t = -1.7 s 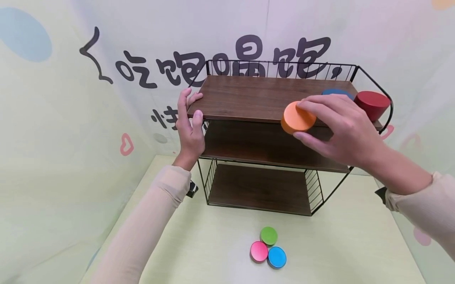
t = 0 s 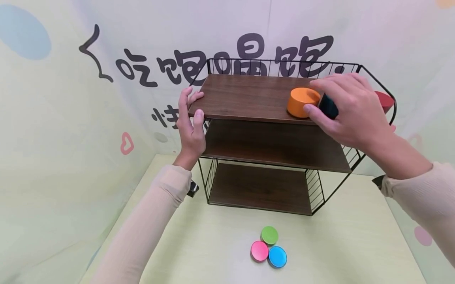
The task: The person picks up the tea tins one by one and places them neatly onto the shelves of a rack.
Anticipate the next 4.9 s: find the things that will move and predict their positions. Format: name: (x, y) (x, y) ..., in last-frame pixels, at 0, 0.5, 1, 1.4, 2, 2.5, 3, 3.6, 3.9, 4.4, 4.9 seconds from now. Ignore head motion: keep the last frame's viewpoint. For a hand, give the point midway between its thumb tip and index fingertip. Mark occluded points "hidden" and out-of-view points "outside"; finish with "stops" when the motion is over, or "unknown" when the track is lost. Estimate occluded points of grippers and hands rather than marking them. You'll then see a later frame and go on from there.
right hand: (302, 97) (319, 107) (321, 132) (313, 150) (300, 169) (294, 182) (286, 198) (279, 215) (279, 221) (273, 241) (268, 255)

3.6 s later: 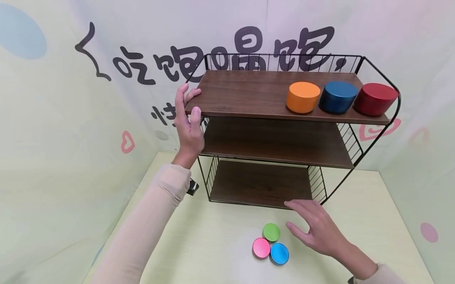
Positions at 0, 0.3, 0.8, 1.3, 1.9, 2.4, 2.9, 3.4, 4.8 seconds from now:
blue tea tin: (279, 253) (279, 253) (279, 253) (279, 253) (279, 252) (279, 253) (279, 253) (281, 249) (274, 228)
right hand: (279, 213) (280, 219) (274, 239) (269, 253) (270, 256) (269, 255) (270, 255) (270, 251) (266, 228)

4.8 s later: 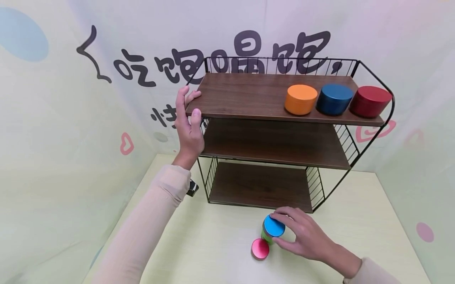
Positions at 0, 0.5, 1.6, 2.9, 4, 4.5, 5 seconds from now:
blue tea tin: (274, 226) (268, 213) (258, 163) (271, 107) (267, 98) stops
right hand: (265, 228) (259, 214) (248, 166) (262, 111) (261, 98) (268, 96) (277, 115)

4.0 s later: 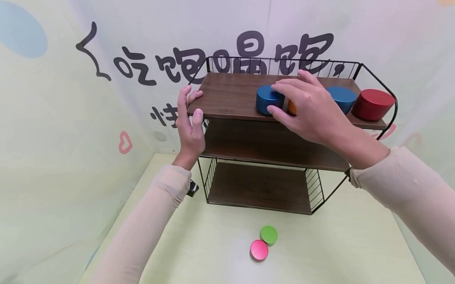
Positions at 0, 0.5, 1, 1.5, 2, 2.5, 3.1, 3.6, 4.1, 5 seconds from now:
right hand: (264, 100) (272, 98) (281, 117) (281, 147) (269, 184) (267, 198) (263, 210) (262, 219) (263, 228) (261, 236)

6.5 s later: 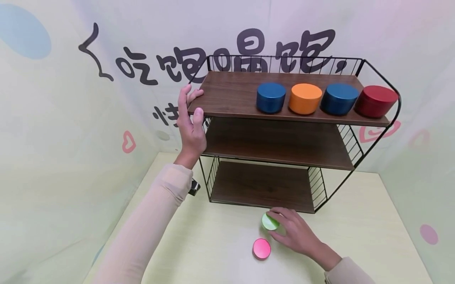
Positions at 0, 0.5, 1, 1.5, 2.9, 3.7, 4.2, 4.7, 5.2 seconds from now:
green tea tin: (270, 222) (266, 216) (258, 212) (251, 202) (240, 164) (234, 124) (232, 104) (234, 96) (235, 96)
right hand: (262, 223) (257, 218) (250, 214) (243, 206) (231, 168) (224, 128) (223, 107) (224, 99) (227, 95)

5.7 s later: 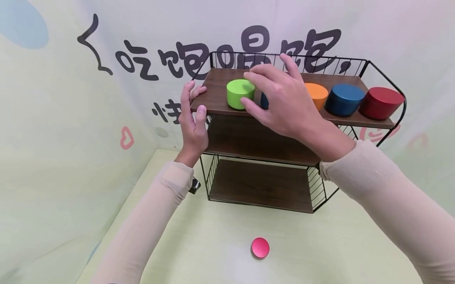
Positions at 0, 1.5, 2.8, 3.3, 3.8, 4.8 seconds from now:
right hand: (238, 89) (260, 165) (255, 215) (249, 234) (249, 243) (251, 248)

